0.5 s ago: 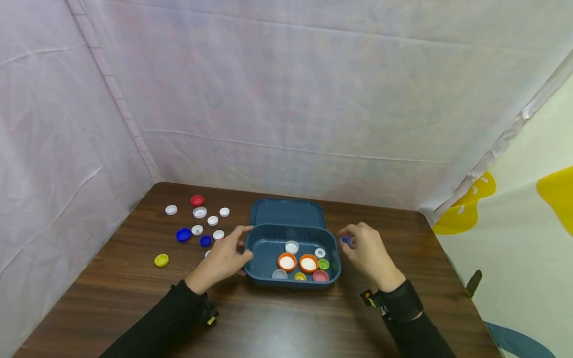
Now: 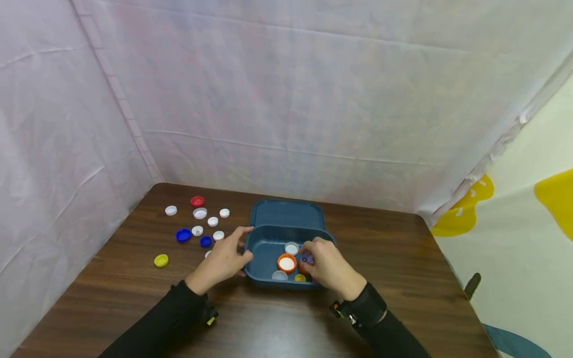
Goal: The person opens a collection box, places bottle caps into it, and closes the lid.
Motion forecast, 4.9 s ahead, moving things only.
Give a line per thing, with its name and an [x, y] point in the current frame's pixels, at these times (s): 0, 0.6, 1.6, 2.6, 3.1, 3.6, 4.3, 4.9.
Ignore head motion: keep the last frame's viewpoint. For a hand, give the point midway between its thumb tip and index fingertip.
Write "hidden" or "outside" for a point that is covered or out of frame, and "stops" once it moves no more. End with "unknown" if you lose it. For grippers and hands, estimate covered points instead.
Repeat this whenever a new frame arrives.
green bottle cap: hidden hidden hidden hidden [240, 262] [240, 261] [236, 251] [250, 240]
left hand: [251, 241] [251, 241] [251, 241] [251, 240] [239, 236] [243, 259] [239, 252] [252, 242]
right hand: [300, 259] [304, 255] [326, 243] stops

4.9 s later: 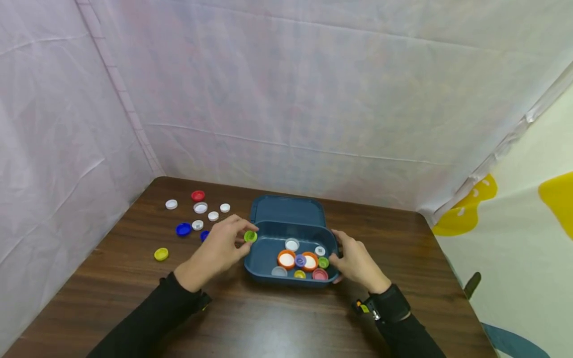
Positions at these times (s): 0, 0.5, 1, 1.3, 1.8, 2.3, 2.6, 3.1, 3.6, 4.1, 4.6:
green bottle cap: [250, 236] [264, 255] [264, 264] [264, 264] [264, 264] [264, 264] [264, 264] [264, 264] [264, 264] hidden hidden
red bottle cap: hidden [224, 239] [224, 239] [224, 239] [224, 239] [225, 239] [226, 240] [227, 231] [248, 235] [265, 266] [265, 266]
left hand: [252, 238] [265, 256] [256, 237] [240, 225] [226, 229] [230, 237] [230, 241] [232, 233] [253, 237] [269, 253] [259, 241]

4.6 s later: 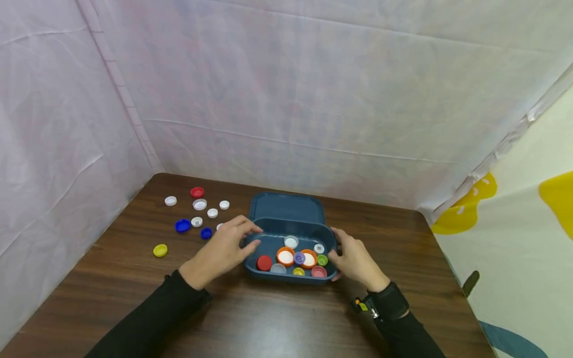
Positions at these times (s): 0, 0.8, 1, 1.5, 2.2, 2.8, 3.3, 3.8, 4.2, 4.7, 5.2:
white bottle cap: [224, 238] [225, 238] [226, 238] [225, 238] [226, 235] [238, 229] [268, 251] [273, 244] stops
left hand: [259, 238] [234, 234] [231, 236] [228, 238] [230, 236] [243, 228] [270, 243] [262, 235] [242, 225] [204, 221] [190, 226]

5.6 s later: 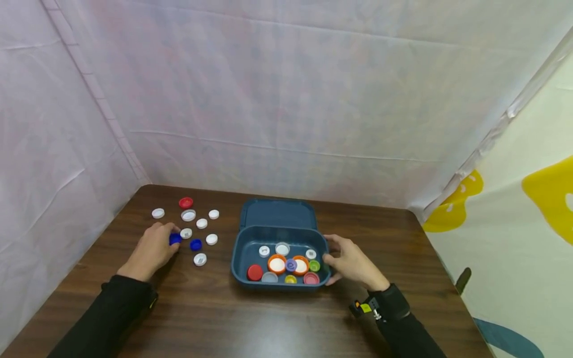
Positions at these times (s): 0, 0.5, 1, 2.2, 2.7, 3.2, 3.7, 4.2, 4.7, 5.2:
large blue bottle cap: [176, 239] [178, 235] [196, 234] [261, 257] [269, 277] stops
left hand: [178, 238] [181, 235] [200, 233] [265, 259] [263, 259] [252, 251] [229, 242] [200, 243] [169, 252] [157, 261]

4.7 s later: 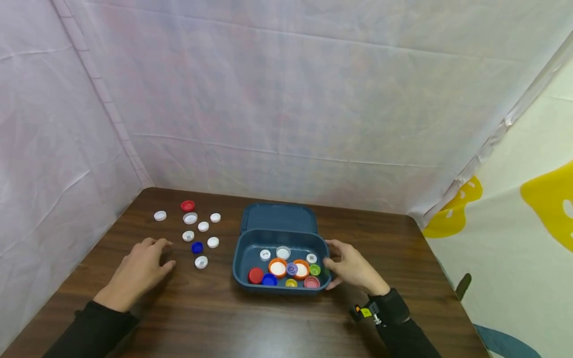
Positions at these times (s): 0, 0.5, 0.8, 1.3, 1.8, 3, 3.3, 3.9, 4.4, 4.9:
yellow bottle cap: [153, 265] [154, 264] [155, 264] [159, 261] [174, 252] [245, 248] [261, 261] [264, 269] stops
left hand: [171, 254] [159, 263] [159, 263] [163, 259] [180, 251] [251, 250] [265, 263] [263, 260] [246, 248] [225, 237]

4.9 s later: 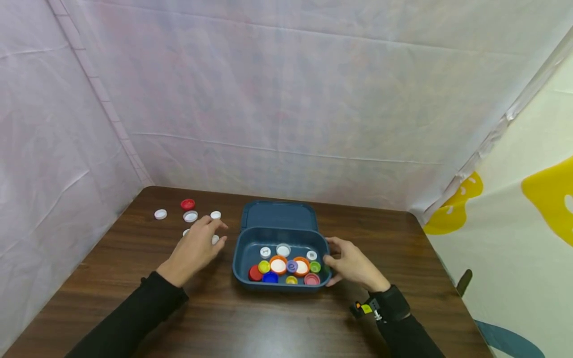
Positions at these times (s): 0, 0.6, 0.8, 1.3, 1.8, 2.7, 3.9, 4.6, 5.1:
white bottle cap: [215, 239] [213, 239] [214, 240] [215, 241] [216, 235] [251, 250] [254, 258] stops
left hand: [225, 235] [219, 240] [219, 241] [218, 242] [220, 235] [254, 253] [227, 240] [200, 230] [198, 231]

